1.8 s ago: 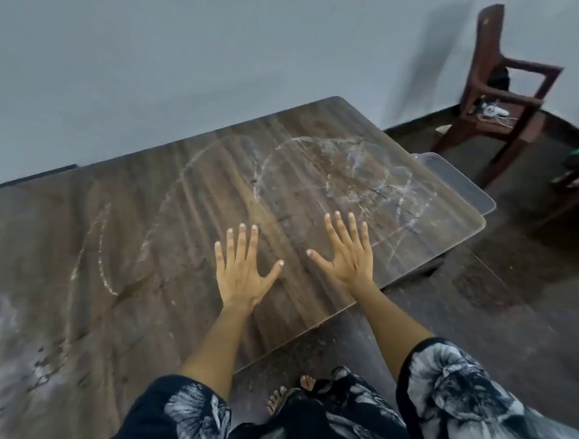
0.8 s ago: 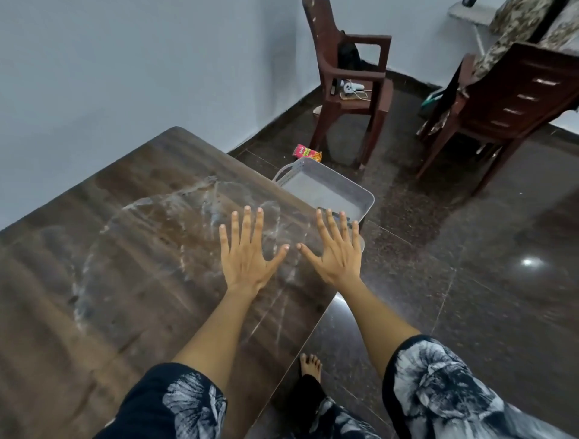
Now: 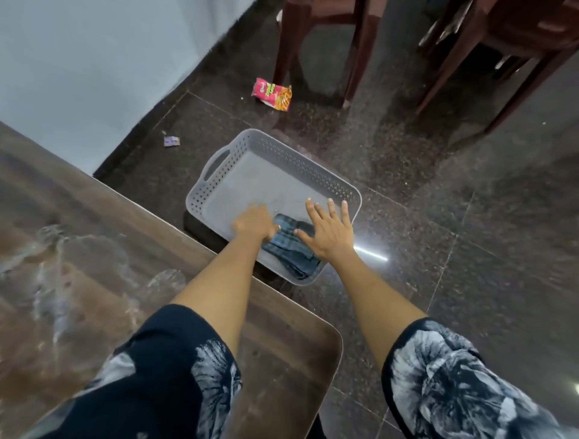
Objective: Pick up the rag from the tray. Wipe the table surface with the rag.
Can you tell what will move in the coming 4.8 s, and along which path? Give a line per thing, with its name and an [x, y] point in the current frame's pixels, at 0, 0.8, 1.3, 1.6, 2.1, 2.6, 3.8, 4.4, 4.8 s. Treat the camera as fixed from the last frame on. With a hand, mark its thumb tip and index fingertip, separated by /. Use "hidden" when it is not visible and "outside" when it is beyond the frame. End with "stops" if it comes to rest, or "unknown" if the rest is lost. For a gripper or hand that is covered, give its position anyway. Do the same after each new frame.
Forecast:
blue checked rag: [292, 245] [288, 241] [185, 214] outside outside hidden hidden hidden hidden
left hand: [276, 224]/[259, 209] [281, 232]/[272, 227] [196, 161]/[165, 157] outside outside unknown
right hand: [295, 226]/[309, 196] [290, 234]/[299, 229] [194, 166]/[203, 169] outside outside unknown

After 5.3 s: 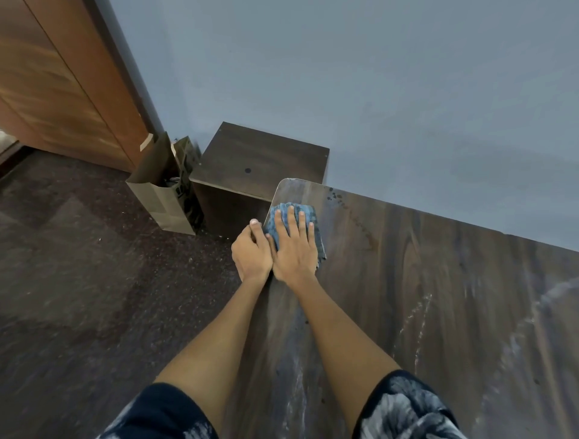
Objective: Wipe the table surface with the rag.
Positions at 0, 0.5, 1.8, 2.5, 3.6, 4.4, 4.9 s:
blue checked rag: [295, 232] [363, 213] [357, 209] [331, 208] [363, 243] [281, 251] [333, 256]
left hand: [253, 220]/[267, 233] [260, 223]/[266, 247] [259, 227]/[266, 239] [256, 225]/[268, 249] [245, 232]/[257, 230] [230, 279]/[244, 271] [231, 279]/[242, 270]
right hand: [271, 232]/[281, 206] [354, 205]/[364, 187] [346, 196]/[367, 185] [325, 206]/[335, 188] [355, 241]/[368, 225] [275, 254]/[275, 231] [321, 247]/[340, 231]

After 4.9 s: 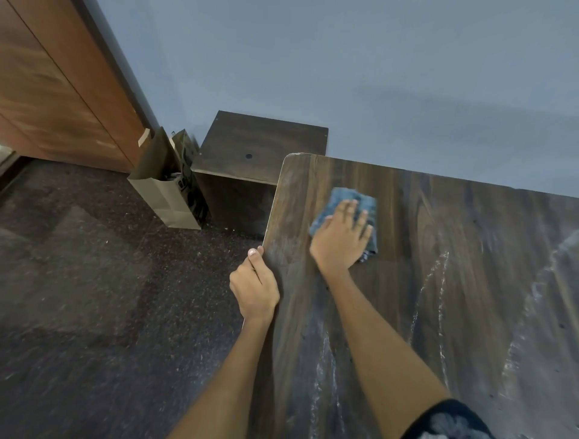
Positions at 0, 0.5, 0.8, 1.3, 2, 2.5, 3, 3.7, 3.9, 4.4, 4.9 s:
blue checked rag: [346, 223] [335, 208] [370, 200] [304, 187] [285, 247] [419, 268] [271, 275] [294, 282] [264, 293] [424, 322] [263, 332]
left hand: [249, 249]/[258, 243] [249, 249]/[258, 244] [249, 249]/[259, 243] [251, 249]/[259, 242] [249, 255]/[259, 249] [241, 270]/[253, 263] [227, 296]/[245, 287] [222, 311]/[244, 299] [222, 306]/[245, 313] [245, 317]/[246, 313] [234, 342]/[245, 347]
right hand: [334, 215]/[352, 197] [331, 206]/[336, 186] [351, 192]/[377, 178] [302, 186]/[304, 166] [273, 260]/[273, 231] [404, 262]/[423, 245] [264, 282]/[261, 252] [280, 286]/[290, 254] [252, 306]/[252, 272] [404, 317]/[431, 300] [254, 343]/[254, 304]

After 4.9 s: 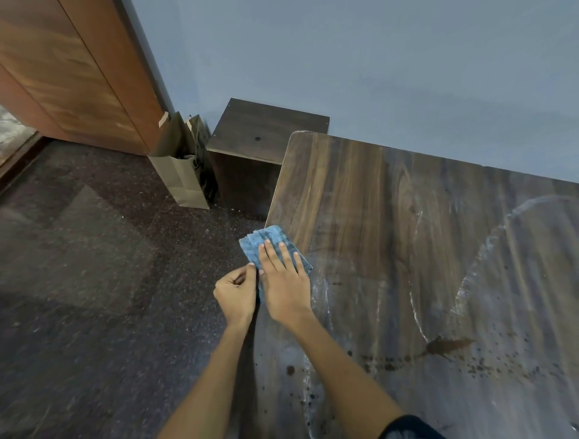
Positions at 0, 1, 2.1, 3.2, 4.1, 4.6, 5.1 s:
blue checked rag: [273, 258] [280, 278] [350, 286] [410, 330] [374, 347] [243, 386] [365, 366]
left hand: [251, 264]/[260, 265] [247, 280]/[249, 279] [241, 316]/[238, 309] [211, 373]/[229, 373] [185, 377]/[226, 381] [181, 382]/[219, 376] [181, 385]/[224, 390]
right hand: [266, 265]/[267, 238] [276, 285]/[276, 257] [345, 292]/[356, 265] [399, 341]/[415, 313] [364, 358]/[381, 329] [233, 408]/[234, 360] [354, 377]/[373, 347]

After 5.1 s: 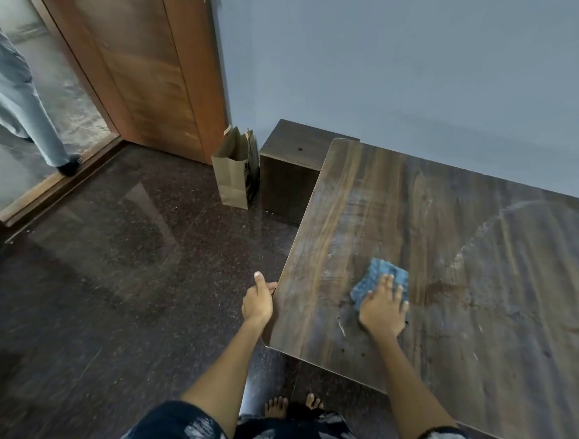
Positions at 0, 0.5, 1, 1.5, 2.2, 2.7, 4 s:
blue checked rag: [382, 284] [289, 296] [400, 319] [299, 323] [283, 320] [394, 342] [371, 298]
left hand: [257, 271]/[282, 285] [254, 278]/[266, 291] [259, 286]/[274, 291] [253, 296]/[267, 303] [246, 305]/[260, 316] [260, 305]/[267, 310] [347, 287]/[340, 270]
right hand: [374, 290]/[389, 274] [272, 315]/[280, 279] [386, 324]/[407, 305] [292, 334]/[297, 301] [264, 349]/[273, 306] [382, 349]/[400, 328] [360, 319]/[357, 308]

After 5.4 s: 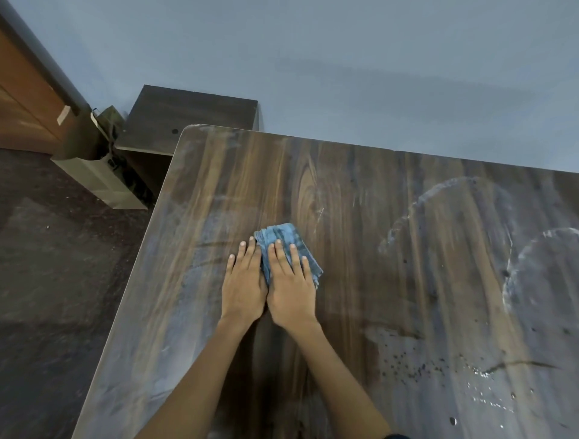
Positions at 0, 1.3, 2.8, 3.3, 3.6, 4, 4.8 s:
blue checked rag: [286, 254] [370, 200] [388, 177] [296, 148] [397, 169] [267, 176] [288, 208]
left hand: [260, 265]/[256, 238] [273, 235]/[267, 210] [277, 217]/[263, 195] [277, 218]/[263, 194] [277, 219]/[262, 196] [264, 221]/[255, 202] [260, 234]/[249, 212]
right hand: [271, 275]/[274, 244] [346, 196]/[374, 184] [366, 175]/[394, 165] [291, 156]/[292, 137] [377, 170]/[399, 155] [262, 193]/[261, 163] [289, 225]/[288, 192]

